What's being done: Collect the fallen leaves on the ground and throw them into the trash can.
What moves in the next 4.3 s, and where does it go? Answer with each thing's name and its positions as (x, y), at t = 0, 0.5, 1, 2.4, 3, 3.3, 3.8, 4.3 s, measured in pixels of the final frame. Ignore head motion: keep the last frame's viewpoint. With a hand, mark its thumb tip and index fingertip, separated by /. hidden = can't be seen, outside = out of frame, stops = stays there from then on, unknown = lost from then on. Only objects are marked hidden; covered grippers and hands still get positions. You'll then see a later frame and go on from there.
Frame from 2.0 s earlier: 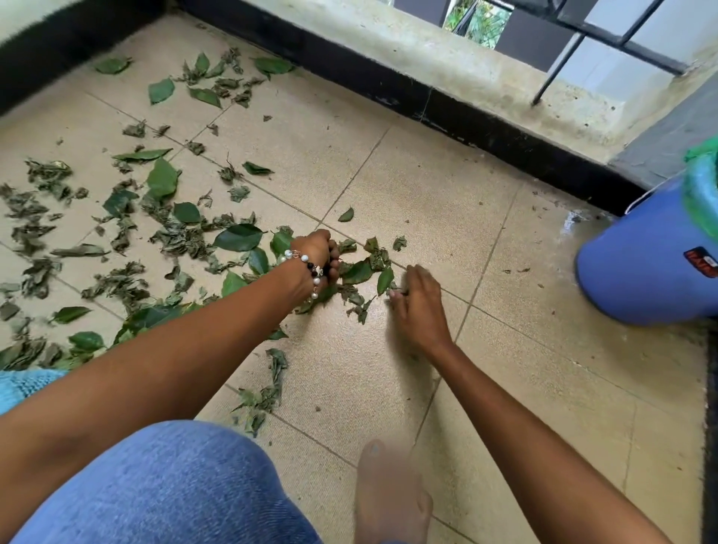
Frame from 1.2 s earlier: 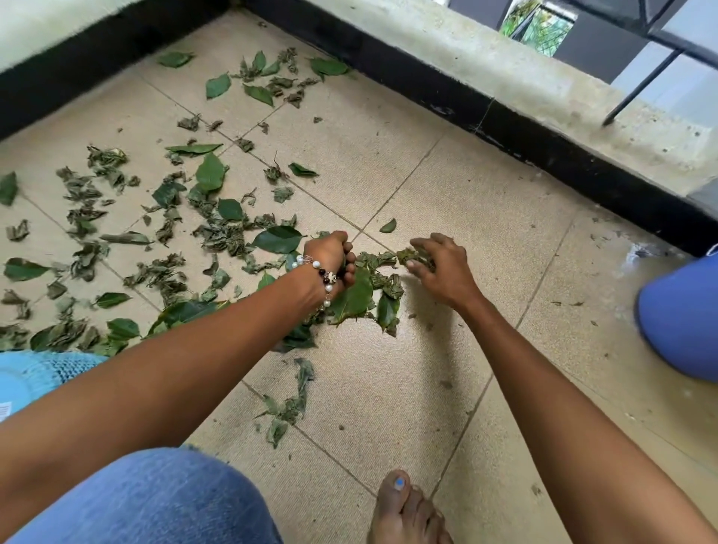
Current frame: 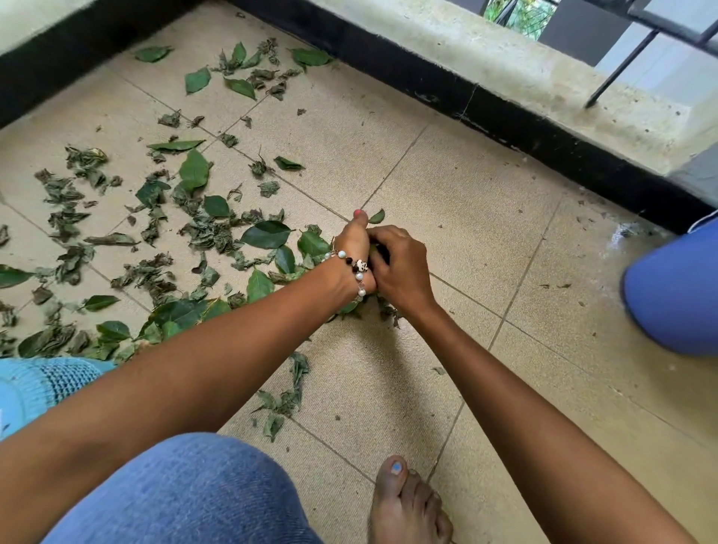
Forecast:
bunch of green and dried leaves: (376, 275) (374, 268) (367, 269) (353, 266) (332, 259) (320, 259) (311, 264) (345, 255)
left hand: (349, 211)/(369, 235) (361, 198)/(382, 232) (339, 199)/(361, 225) (322, 207)/(338, 234) (335, 208)/(336, 226) (305, 212)/(304, 224) (299, 228)/(305, 232) (319, 210)/(327, 233)
right hand: (371, 246)/(361, 235) (376, 253)/(365, 231) (372, 240)/(386, 223) (370, 259)/(379, 244) (330, 241)/(326, 227) (351, 281)/(368, 248) (326, 281)/(328, 239) (359, 261)/(362, 236)

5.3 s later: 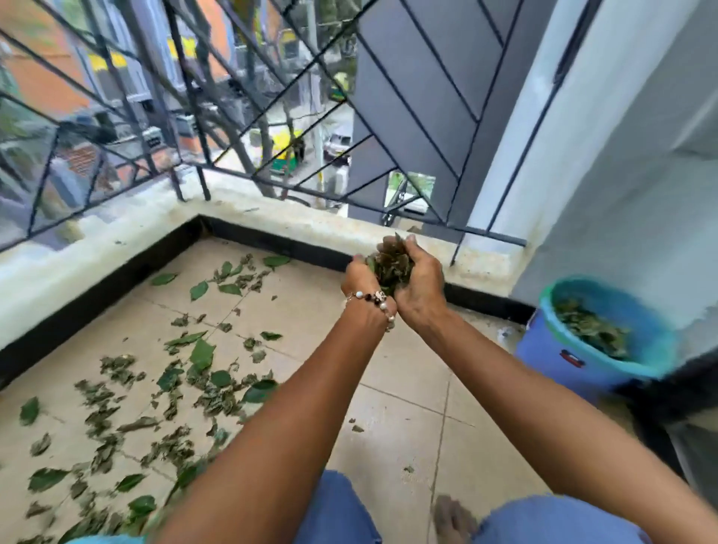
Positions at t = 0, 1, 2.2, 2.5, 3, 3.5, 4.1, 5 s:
bunch of green and dried leaves: (390, 267) (604, 330) hidden hidden hidden hidden hidden hidden
bunch of green and dried leaves: hidden hidden hidden hidden (311, 385) (298, 389) (309, 389) (316, 402)
left hand: (368, 258)/(381, 259) (587, 262)/(593, 291) (274, 374)/(279, 379) (273, 382)/(275, 384) (299, 363)/(321, 375) (288, 381)/(302, 383) (297, 365)/(313, 385) (311, 368)/(323, 383)
right hand: (405, 237)/(385, 241) (684, 318)/(643, 320) (324, 403)/(326, 352) (321, 396)/(315, 376) (308, 382)/(305, 374) (338, 370)/(332, 364) (354, 418)/(335, 412) (318, 398)/(315, 391)

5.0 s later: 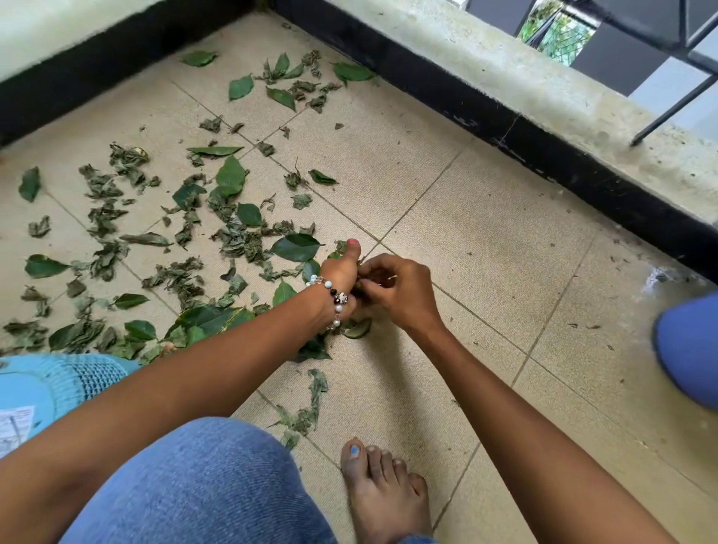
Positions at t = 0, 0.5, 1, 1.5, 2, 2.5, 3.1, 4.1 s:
bunch of green and dried leaves: (357, 286) (310, 269) (286, 281) (284, 284) (285, 284) (253, 282) (250, 284) (285, 285)
left hand: (361, 239)/(372, 264) (294, 224)/(305, 255) (277, 236)/(288, 261) (274, 246)/(290, 274) (270, 229)/(311, 254) (242, 242)/(254, 264) (238, 243)/(254, 265) (276, 228)/(308, 258)
right hand: (361, 284)/(360, 273) (349, 339)/(348, 315) (278, 361)/(298, 306) (322, 310)/(317, 304) (284, 283)/(269, 253) (301, 314)/(321, 275) (311, 333)/(276, 314) (287, 296)/(258, 279)

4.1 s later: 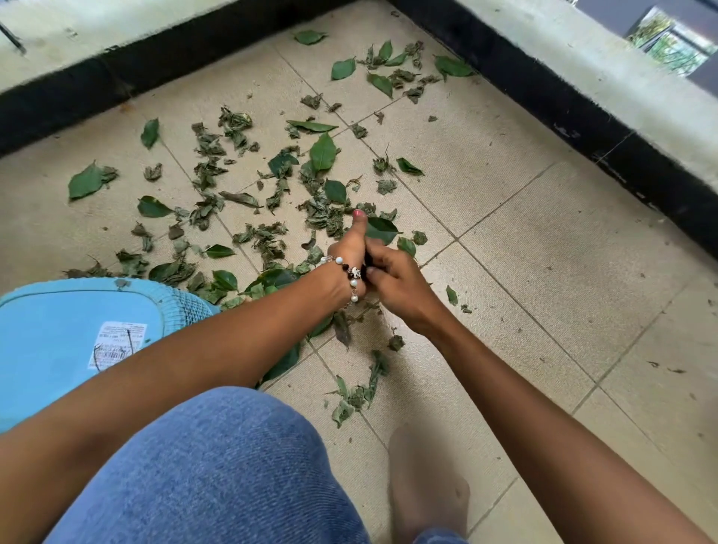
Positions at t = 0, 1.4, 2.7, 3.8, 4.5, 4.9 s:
bunch of green and dried leaves: (366, 264) (326, 260) (303, 248) (349, 255) (348, 267) (352, 271)
left hand: (367, 207)/(389, 242) (317, 216)/(332, 245) (292, 207)/(303, 233) (357, 210)/(362, 249) (341, 223)/(354, 252) (351, 224)/(359, 253)
right hand: (369, 273)/(344, 252) (369, 305)/(360, 297) (311, 327)/(316, 272) (367, 254)/(372, 240) (331, 395)/(337, 367) (376, 331)/(374, 310)

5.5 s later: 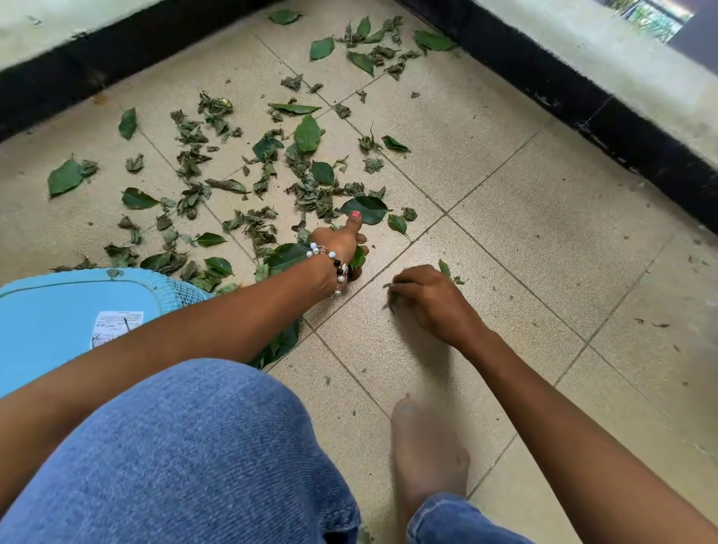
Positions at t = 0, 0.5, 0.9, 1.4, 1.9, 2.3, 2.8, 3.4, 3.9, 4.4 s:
bunch of green and dried leaves: (357, 258) (362, 260) (382, 263) (384, 265) (365, 252) (372, 268) (359, 244) (328, 242) (322, 239) (332, 235)
broad dark green leaf: (366, 209) (366, 209) (366, 209) (366, 209) (366, 209) (366, 209) (366, 209) (366, 209) (354, 209) (361, 192)
left hand: (356, 211)/(362, 238) (364, 213)/(366, 240) (393, 209)/(402, 244) (400, 222)/(399, 245) (372, 215)/(374, 239) (390, 229)/(390, 257) (367, 199)/(372, 231) (336, 197)/(322, 218) (336, 204)/(325, 217) (336, 196)/(328, 215)
right hand: (403, 300)/(392, 288) (413, 293)/(402, 291) (388, 246)/(389, 237) (436, 254)/(441, 247) (407, 307)/(396, 288) (409, 263)/(408, 256) (378, 222)/(372, 207) (401, 234)/(396, 237) (364, 226)/(354, 209) (369, 209)/(366, 197)

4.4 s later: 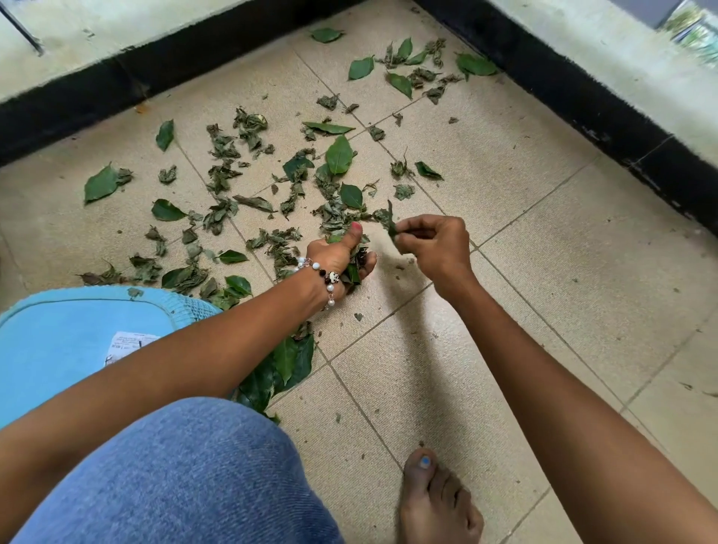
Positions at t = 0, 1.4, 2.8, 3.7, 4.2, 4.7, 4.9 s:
bunch of green and dried leaves: (356, 264) (330, 263) (349, 274) outside outside outside outside
left hand: (364, 224)/(353, 242) (330, 226)/(330, 241) (355, 239)/(353, 256) outside outside outside outside
right hand: (396, 240)/(395, 228) (363, 249)/(356, 218) (414, 276)/(400, 279) outside outside outside outside

